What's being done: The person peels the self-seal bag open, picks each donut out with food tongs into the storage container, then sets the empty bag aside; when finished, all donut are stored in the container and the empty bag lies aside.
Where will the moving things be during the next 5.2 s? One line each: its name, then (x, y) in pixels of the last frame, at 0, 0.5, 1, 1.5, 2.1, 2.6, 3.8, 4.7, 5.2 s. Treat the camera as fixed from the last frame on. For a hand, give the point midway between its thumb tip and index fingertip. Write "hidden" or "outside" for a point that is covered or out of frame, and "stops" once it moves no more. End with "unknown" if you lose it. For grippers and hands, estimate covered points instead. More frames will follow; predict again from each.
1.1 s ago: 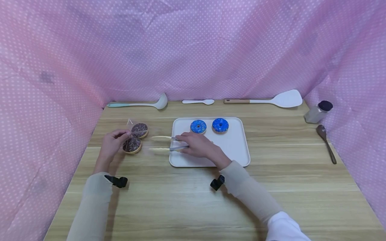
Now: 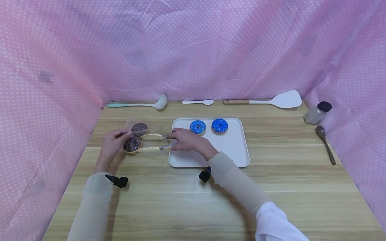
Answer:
metal tongs with cream tips: (161, 142) (158, 143) (160, 143) (163, 144) (167, 143) (170, 143) (169, 143) (168, 144) (174, 143)
chocolate sprinkle donut: (132, 145) (132, 145) (133, 145) (137, 145) (139, 142) (141, 140) (141, 147) (142, 146) (147, 142)
right hand: (165, 144) (161, 144) (163, 145) (167, 145) (172, 146) (174, 147) (174, 144) (173, 146) (179, 146)

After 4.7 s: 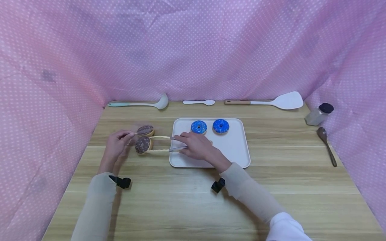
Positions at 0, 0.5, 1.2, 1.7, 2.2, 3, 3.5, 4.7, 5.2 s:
metal tongs with cream tips: (169, 144) (175, 143) (181, 143) (189, 145) (210, 147) (221, 153) (222, 151) (181, 136) (171, 136)
chocolate sprinkle donut: (143, 145) (148, 141) (154, 137) (162, 139) (182, 138) (195, 144) stops
right hand: (174, 145) (180, 146) (186, 146) (194, 148) (216, 150) (228, 156) (229, 154) (186, 139) (176, 138)

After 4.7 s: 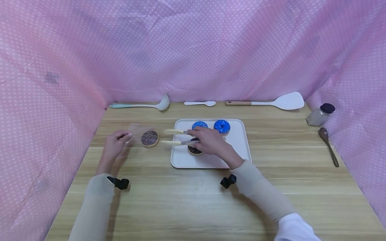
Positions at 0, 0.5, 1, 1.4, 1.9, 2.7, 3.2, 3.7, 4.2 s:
metal tongs with cream tips: (182, 137) (172, 137) (166, 138) (166, 138) (178, 138) (227, 137) (245, 150) (245, 152) (259, 144)
chocolate sprinkle donut: (150, 139) (149, 138) (148, 138) (147, 137) (155, 135) (202, 128) (219, 141) stops
right hand: (187, 140) (177, 139) (170, 140) (170, 140) (183, 139) (234, 141) (253, 153) (252, 155) (263, 149)

